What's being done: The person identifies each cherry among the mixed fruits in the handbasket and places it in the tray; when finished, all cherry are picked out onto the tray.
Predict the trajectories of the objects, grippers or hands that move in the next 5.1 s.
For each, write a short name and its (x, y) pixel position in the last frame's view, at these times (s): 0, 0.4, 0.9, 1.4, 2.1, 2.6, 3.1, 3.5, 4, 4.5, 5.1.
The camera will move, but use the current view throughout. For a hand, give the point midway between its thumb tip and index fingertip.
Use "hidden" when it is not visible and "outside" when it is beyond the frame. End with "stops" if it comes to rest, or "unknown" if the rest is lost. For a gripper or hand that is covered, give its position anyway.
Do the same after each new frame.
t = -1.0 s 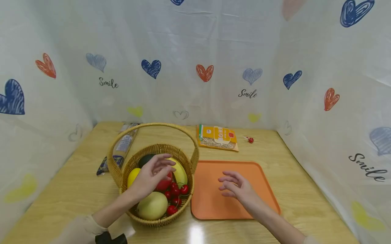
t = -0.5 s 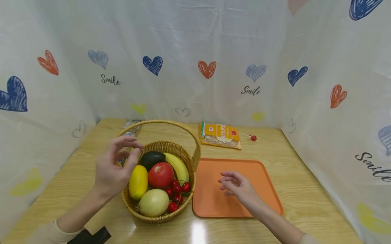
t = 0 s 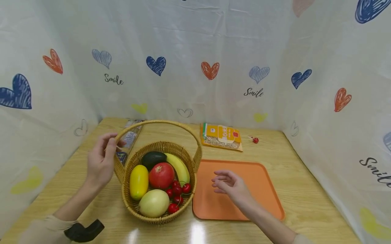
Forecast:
red cherry: (177, 190) (177, 190) hidden hidden hidden hidden (169, 190) (174, 183) (203, 169) (215, 159) (206, 166)
left hand: (112, 138) (113, 143) (111, 141) (111, 146) stops
right hand: (212, 179) (187, 181) (158, 190) (156, 196) (163, 197) (170, 198) (165, 194) (168, 187) (199, 171) (211, 160) (201, 167)

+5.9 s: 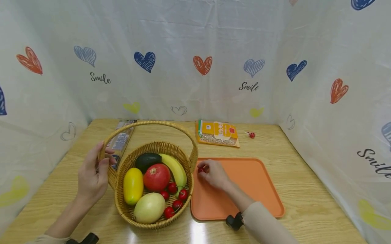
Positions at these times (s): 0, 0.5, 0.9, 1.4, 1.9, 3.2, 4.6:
red cherry: (202, 169) hidden hidden hidden (222, 171) stops
right hand: (196, 172) (201, 167) (204, 171) (194, 181) (167, 188) (161, 202) (160, 196)

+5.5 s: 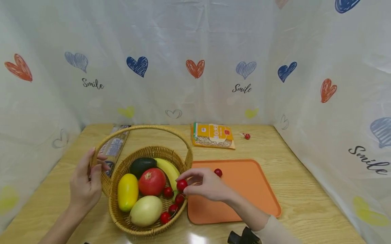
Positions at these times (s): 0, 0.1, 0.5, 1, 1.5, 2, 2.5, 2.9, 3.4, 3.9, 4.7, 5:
red cherry: (182, 185) (188, 183) (212, 173) (234, 162) (242, 162) (238, 168) (235, 171) (234, 172) (235, 172) (230, 172) stops
right hand: (178, 188) (184, 185) (209, 174) (232, 163) (240, 162) (237, 169) (233, 172) (233, 173) (234, 174) (236, 169) (212, 172) (199, 179)

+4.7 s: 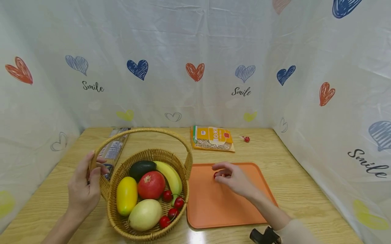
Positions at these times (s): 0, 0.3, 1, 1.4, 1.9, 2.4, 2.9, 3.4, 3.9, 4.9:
red cherry: (179, 203) (179, 203) (179, 203) (179, 203) hidden hidden hidden hidden hidden (183, 185)
right hand: (212, 175) (199, 182) (162, 196) (161, 194) (158, 203) (162, 210) (169, 214) (171, 210) (164, 206) (178, 185)

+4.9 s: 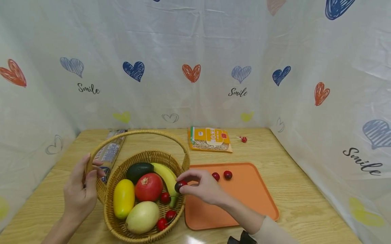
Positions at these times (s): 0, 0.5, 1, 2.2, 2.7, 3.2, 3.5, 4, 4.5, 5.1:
red cherry: (181, 186) (211, 171) (239, 163) (247, 171) stops
right hand: (176, 187) (208, 171) (237, 162) (245, 170) (244, 170) (245, 169) (247, 164) (242, 162) (224, 164) (187, 179)

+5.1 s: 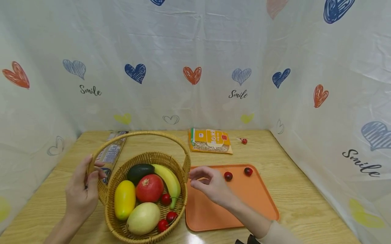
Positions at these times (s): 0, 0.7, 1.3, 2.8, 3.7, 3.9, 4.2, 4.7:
red cherry: (172, 217) (172, 217) (172, 217) hidden (164, 211) (161, 209) (152, 212) (167, 201)
right hand: (188, 180) (159, 192) (155, 202) (166, 220) (160, 218) (154, 214) (147, 214) (162, 201)

